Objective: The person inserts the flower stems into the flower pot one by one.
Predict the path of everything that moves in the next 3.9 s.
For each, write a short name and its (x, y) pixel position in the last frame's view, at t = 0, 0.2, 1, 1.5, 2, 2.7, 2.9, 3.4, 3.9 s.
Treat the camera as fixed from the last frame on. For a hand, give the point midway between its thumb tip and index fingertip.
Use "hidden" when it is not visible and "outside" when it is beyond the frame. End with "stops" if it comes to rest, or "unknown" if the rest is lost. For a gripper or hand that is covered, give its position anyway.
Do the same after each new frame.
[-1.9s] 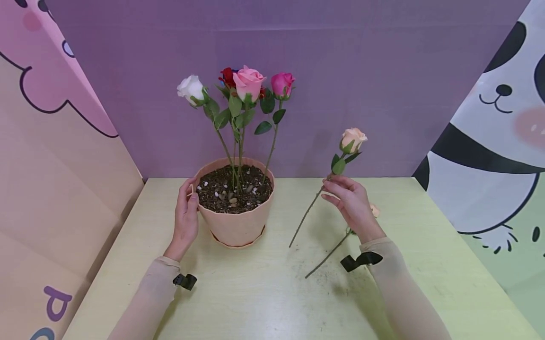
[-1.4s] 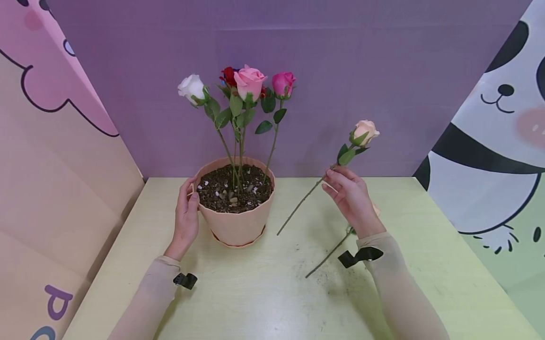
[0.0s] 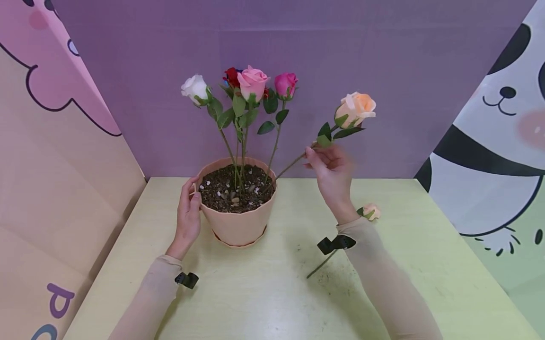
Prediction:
peach rose with stem: (310, 151) (301, 148) (278, 142) (272, 139) stops
right hand: (317, 150) (308, 149) (284, 153) (277, 154) (273, 155) (278, 162) (281, 162) (295, 169) (304, 178)

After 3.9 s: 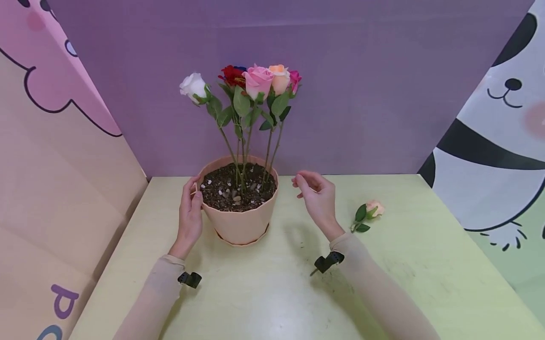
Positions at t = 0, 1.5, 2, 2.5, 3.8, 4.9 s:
peach rose with stem: (353, 230) (353, 230) (353, 230) (352, 234) (350, 230) (345, 210)
right hand: (305, 175) (348, 199) (359, 214) (359, 226) (356, 228) (352, 207)

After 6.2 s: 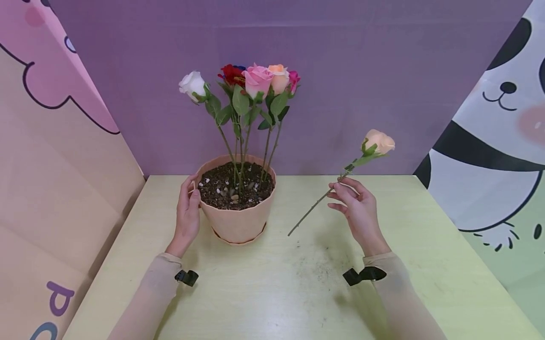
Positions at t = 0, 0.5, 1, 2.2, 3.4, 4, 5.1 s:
peach rose with stem: (339, 181) (339, 171) (337, 162) (308, 153) (254, 146) (257, 146) (263, 146)
right hand: (345, 182) (343, 172) (342, 165) (309, 160) (263, 165) (266, 164) (289, 171)

